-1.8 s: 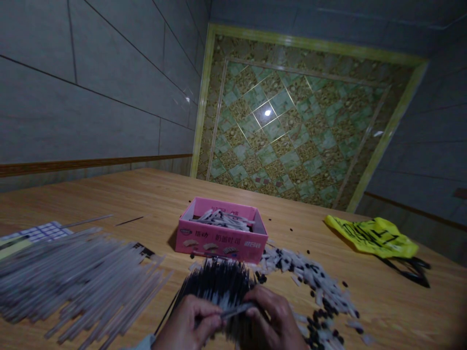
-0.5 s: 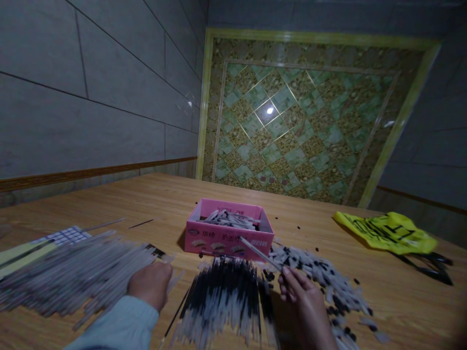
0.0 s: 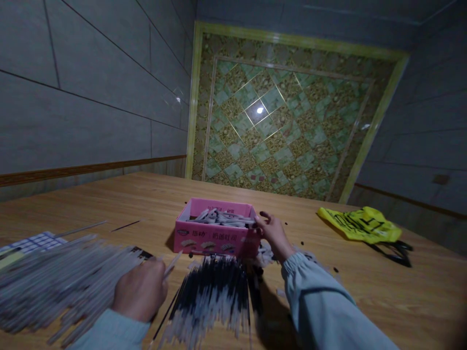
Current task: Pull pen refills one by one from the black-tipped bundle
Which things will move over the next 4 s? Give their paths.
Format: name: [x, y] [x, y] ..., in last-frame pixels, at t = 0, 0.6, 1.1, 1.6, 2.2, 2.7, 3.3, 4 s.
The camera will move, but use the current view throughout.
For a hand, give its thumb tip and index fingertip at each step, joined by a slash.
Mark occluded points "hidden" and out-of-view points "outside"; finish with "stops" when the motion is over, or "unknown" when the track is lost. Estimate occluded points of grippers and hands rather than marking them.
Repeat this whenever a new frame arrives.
translucent pen barrel: [168, 270] [213, 288] [210, 283] [203, 279] [201, 275] [199, 275] [213, 290] [202, 279]
black pen refill: hidden hidden [254, 300] [222, 313] [226, 312] [233, 312] [240, 307] hidden
left hand: [164, 276]/[163, 280] [219, 281]/[217, 286] [217, 278]/[215, 284] [204, 276]/[206, 273] [206, 271]/[207, 273] [204, 274]/[202, 273] [218, 285]/[217, 288] [203, 278]/[206, 277]
right hand: [256, 217]/[255, 216] [263, 295]/[264, 290] [264, 303]/[264, 306] [229, 340]/[239, 339] [235, 335]/[244, 336] [237, 326]/[244, 325] [240, 283]/[245, 292] [265, 277]/[260, 278]

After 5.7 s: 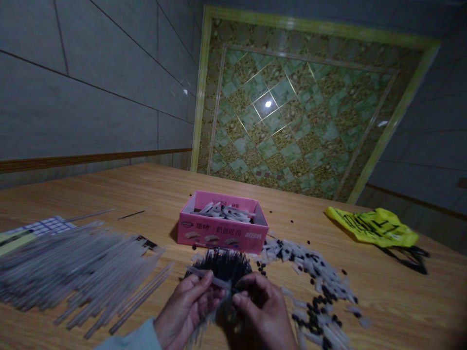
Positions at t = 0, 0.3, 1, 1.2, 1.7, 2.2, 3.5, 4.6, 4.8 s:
translucent pen barrel: [209, 278] [211, 279] [211, 282] [210, 280] [210, 283] [210, 283] [207, 278] [224, 282] [226, 288]
translucent pen cap: hidden hidden hidden hidden hidden hidden hidden [266, 274] [253, 281]
left hand: [218, 276]/[215, 278] [218, 276]/[214, 276] [221, 279]/[213, 280] [217, 276]/[210, 278] [218, 279]/[211, 281] [221, 279]/[213, 281] [213, 272]/[220, 273] [222, 292]/[230, 289] [222, 295]/[230, 297]
right hand: [234, 299]/[239, 291] [236, 298]/[238, 294] [242, 281]/[239, 307] [237, 292]/[237, 292] [238, 290]/[241, 311] [238, 289]/[242, 313] [274, 271]/[274, 276] [269, 277]/[264, 274] [258, 279]/[254, 278]

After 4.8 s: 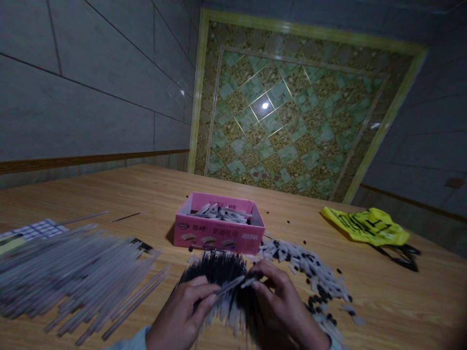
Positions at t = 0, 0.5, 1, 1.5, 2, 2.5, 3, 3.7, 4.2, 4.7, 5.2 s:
translucent pen barrel: [223, 290] [224, 291] [224, 295] [220, 300] [234, 251] [234, 213] hidden hidden hidden hidden hidden
translucent pen cap: [249, 282] [251, 281] [244, 289] [239, 297] [258, 259] hidden hidden hidden hidden hidden hidden
translucent pen barrel: hidden hidden hidden hidden hidden [159, 279] [160, 278] [194, 257] [198, 260] [202, 264] [204, 268]
left hand: [218, 296]/[226, 298] [215, 294]/[223, 301] [216, 295]/[218, 315] [213, 298]/[218, 313] [196, 264]/[199, 257] [148, 292]/[150, 283] [153, 277]/[154, 281] [195, 264]/[196, 265] [201, 270]/[203, 266] [203, 275]/[204, 269] [206, 281]/[207, 274]
right hand: [254, 280]/[250, 279] [253, 282]/[250, 278] [247, 289]/[242, 289] [240, 294]/[236, 298] [261, 259]/[258, 255] [255, 212]/[254, 206] [269, 255]/[265, 251] [271, 282]/[265, 278] [274, 294]/[270, 293] [270, 286]/[262, 273] [267, 284]/[263, 286]

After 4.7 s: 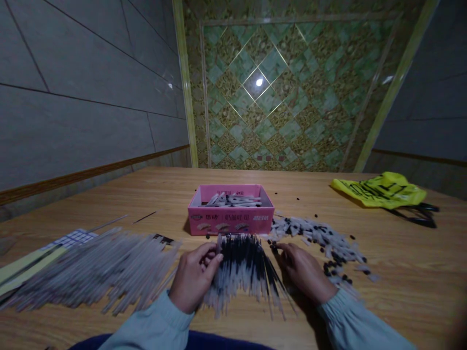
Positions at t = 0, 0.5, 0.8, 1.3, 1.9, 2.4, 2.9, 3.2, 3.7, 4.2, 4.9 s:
translucent pen barrel: [218, 247] [221, 250] [221, 251] [224, 263] [227, 268] [230, 272] [212, 253] [213, 254] [226, 261] [221, 256] [221, 262]
black pen refill: hidden hidden hidden hidden hidden [274, 275] [248, 280] [248, 284] [255, 273] hidden hidden
left hand: [220, 256]/[221, 251] [224, 260]/[225, 255] [225, 260]/[224, 257] [225, 253]/[223, 255] [227, 256]/[225, 257] [230, 258]/[227, 261] [208, 251]/[210, 248] [206, 250]/[209, 248] [228, 261]/[226, 258] [220, 258]/[222, 255] [228, 261]/[226, 260]
right hand: [284, 258]/[275, 248] [281, 257]/[277, 259] [279, 258]/[277, 259] [264, 263]/[258, 261] [271, 261]/[268, 261] [283, 280]/[286, 286] [269, 311]/[273, 315] [273, 312]/[278, 317] [261, 278]/[268, 278] [290, 265]/[282, 263] [255, 269]/[256, 268]

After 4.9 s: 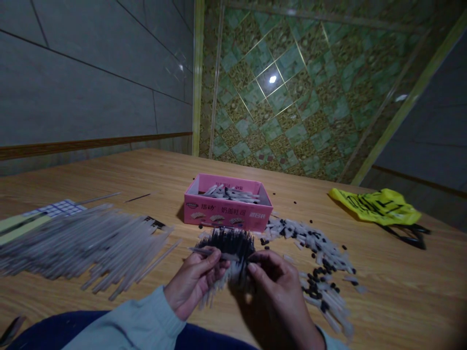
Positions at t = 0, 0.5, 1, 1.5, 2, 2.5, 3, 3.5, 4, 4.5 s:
translucent pen barrel: [213, 254] [217, 257] [218, 258] [213, 255] [215, 257] [217, 260] [217, 260] [218, 263] [217, 262] [220, 265]
left hand: [221, 254]/[218, 252] [227, 256]/[220, 255] [228, 258]/[220, 257] [225, 256]/[218, 254] [227, 256]/[220, 255] [228, 258]/[221, 259] [230, 258]/[221, 260] [230, 260]/[222, 262] [230, 261]/[222, 262] [232, 264]/[223, 264]
right hand: [248, 266]/[249, 265] [247, 272]/[247, 267] [249, 268]/[245, 264] [252, 263]/[252, 263] [246, 271]/[248, 268] [249, 271]/[247, 273] [248, 269]/[246, 276] [248, 272]/[250, 293] [247, 274]/[247, 284] [247, 267]/[245, 295]

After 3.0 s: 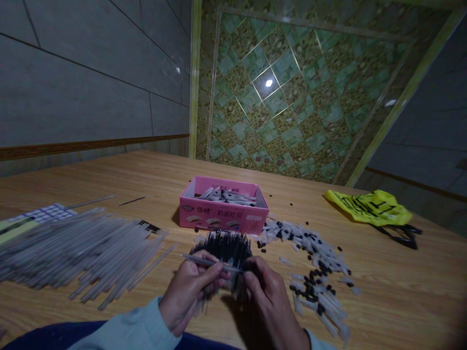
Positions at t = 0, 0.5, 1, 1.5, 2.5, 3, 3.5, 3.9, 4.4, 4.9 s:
translucent pen barrel: [212, 264] [213, 268] [213, 267] [216, 270] [229, 265] [230, 269] [230, 275] [230, 279] [240, 232] [236, 196]
translucent pen cap: hidden hidden hidden hidden [266, 248] [258, 257] [252, 268] [253, 276] [266, 240] hidden
left hand: [225, 263]/[217, 265] [226, 265]/[218, 267] [226, 265]/[218, 267] [227, 269]/[219, 269] [223, 268]/[230, 264] [223, 270]/[229, 265] [228, 277]/[231, 288] [223, 281]/[232, 287] [206, 250]/[210, 235] [165, 257]/[169, 254]
right hand: [244, 274]/[242, 281] [244, 276]/[246, 298] [243, 278]/[244, 289] [243, 272]/[241, 301] [269, 251]/[266, 243] [261, 258]/[261, 255] [251, 271]/[252, 265] [249, 275]/[250, 276] [269, 237]/[270, 238] [265, 195]/[265, 193]

